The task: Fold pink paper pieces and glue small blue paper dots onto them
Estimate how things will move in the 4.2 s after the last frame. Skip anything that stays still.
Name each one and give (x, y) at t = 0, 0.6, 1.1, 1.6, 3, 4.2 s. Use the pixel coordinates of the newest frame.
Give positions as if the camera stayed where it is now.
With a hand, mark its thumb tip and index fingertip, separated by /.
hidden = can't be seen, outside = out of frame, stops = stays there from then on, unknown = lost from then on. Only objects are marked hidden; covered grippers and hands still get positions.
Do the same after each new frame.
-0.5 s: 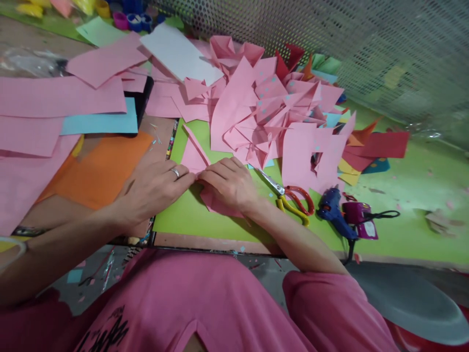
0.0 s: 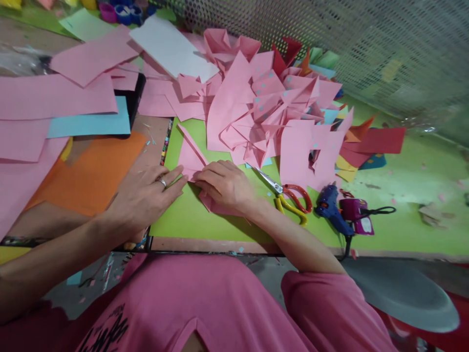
left hand: (174, 190)/(184, 178) (175, 192)/(189, 180) (177, 185)/(181, 184) (186, 181)/(179, 181) (188, 175)/(184, 176) (182, 173)/(177, 176)
right hand: (203, 183)/(194, 181) (195, 175)/(200, 174) (197, 181)/(193, 177) (196, 178)/(196, 179) (199, 190)/(192, 181) (195, 180)/(187, 179)

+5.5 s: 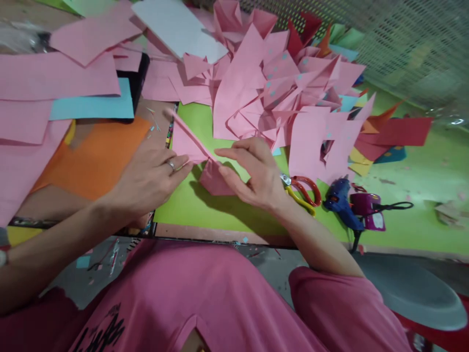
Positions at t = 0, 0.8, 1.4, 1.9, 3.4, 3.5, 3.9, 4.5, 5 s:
folded pink origami paper glasses: (205, 158) (215, 161) (214, 161) (213, 160) stops
left hand: (180, 174)/(192, 166) (189, 178)/(201, 170) (186, 179)/(205, 170) (192, 178)/(211, 167) (192, 182)/(209, 176) (191, 182)/(209, 176) (186, 181)/(209, 173) (193, 178)/(209, 169) (193, 177)/(208, 168)
right hand: (218, 169)/(211, 156) (219, 180)/(216, 167) (216, 183)/(214, 166) (214, 183)/(213, 167) (218, 181)/(213, 169) (218, 182)/(213, 168) (220, 183)/(212, 165) (224, 180)/(212, 166) (225, 179)/(212, 165)

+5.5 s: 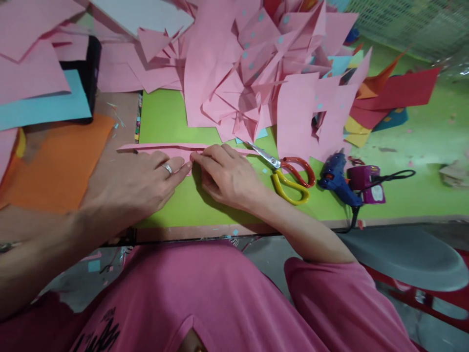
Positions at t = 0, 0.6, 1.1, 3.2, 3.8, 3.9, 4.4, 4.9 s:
folded pink origami paper glasses: (187, 154) (187, 154) (194, 151) (197, 151) (197, 155) (196, 155) (191, 159) (187, 160)
right hand: (202, 172)/(191, 156) (204, 172)/(190, 157) (217, 180)/(204, 170) (213, 181)/(204, 172) (240, 168)/(236, 162) (242, 165)/(238, 156) (208, 154)/(209, 149) (197, 149)/(198, 150)

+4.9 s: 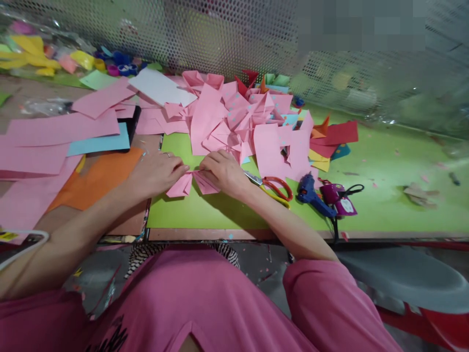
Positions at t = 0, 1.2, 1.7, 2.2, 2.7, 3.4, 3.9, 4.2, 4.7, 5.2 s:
folded pink origami paper glasses: (191, 177) (191, 164) (194, 169) (197, 167) (196, 166) (196, 165) (194, 163) (208, 155) (199, 157) (194, 164)
right hand: (199, 169)/(200, 170) (199, 189)/(196, 190) (206, 191)/(203, 180) (213, 189)/(209, 184) (211, 189)/(209, 183) (209, 190)/(203, 182) (205, 180)/(202, 179) (216, 155)/(213, 158) (215, 154)/(216, 159) (210, 155)/(213, 161)

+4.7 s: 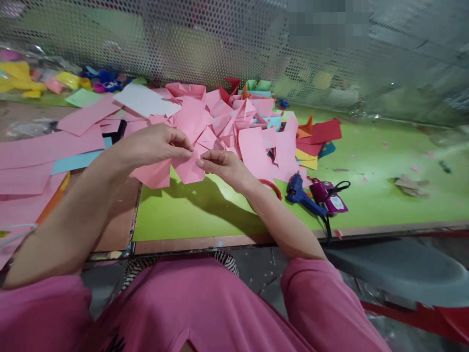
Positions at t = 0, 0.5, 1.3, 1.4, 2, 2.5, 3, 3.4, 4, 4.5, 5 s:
folded pink origami paper glasses: (180, 166) (177, 172) (176, 174) (177, 176) (178, 179) (180, 180) (175, 174) (176, 175) (185, 165) (185, 161) (177, 173)
left hand: (192, 154)/(188, 157) (191, 163)/(189, 167) (190, 163)/(190, 166) (190, 165)/(191, 167) (192, 170)/(193, 162) (192, 172)/(192, 165) (191, 162)/(191, 159) (197, 163)/(191, 167) (190, 162)/(185, 163) (179, 159)/(178, 161) (137, 195)/(147, 185)
right hand: (193, 162)/(197, 166) (192, 163)/(197, 168) (198, 161)/(198, 163) (199, 164)/(198, 161) (192, 174)/(198, 176) (193, 174)/(201, 175) (192, 172)/(202, 179) (191, 175)/(203, 180) (196, 159)/(198, 159) (197, 160)/(197, 162) (203, 158)/(196, 159)

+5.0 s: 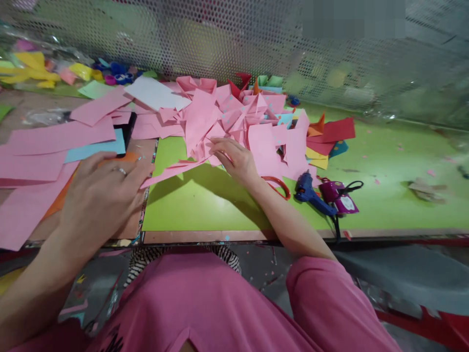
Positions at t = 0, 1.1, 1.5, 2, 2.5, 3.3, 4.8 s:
folded pink origami paper glasses: (187, 166) (198, 185) (199, 187) (202, 185) stops
left hand: (149, 185)/(158, 176) (189, 210)/(198, 199) (196, 210)/(202, 203) (194, 226)/(193, 196) (196, 230)/(197, 197) (194, 224)/(200, 191) (186, 221)/(196, 200)
right hand: (214, 152)/(206, 153) (205, 219)/(202, 214) (209, 208)/(205, 202) (208, 206)/(209, 206) (211, 200)/(206, 196) (211, 207)/(208, 204) (214, 209)/(207, 204)

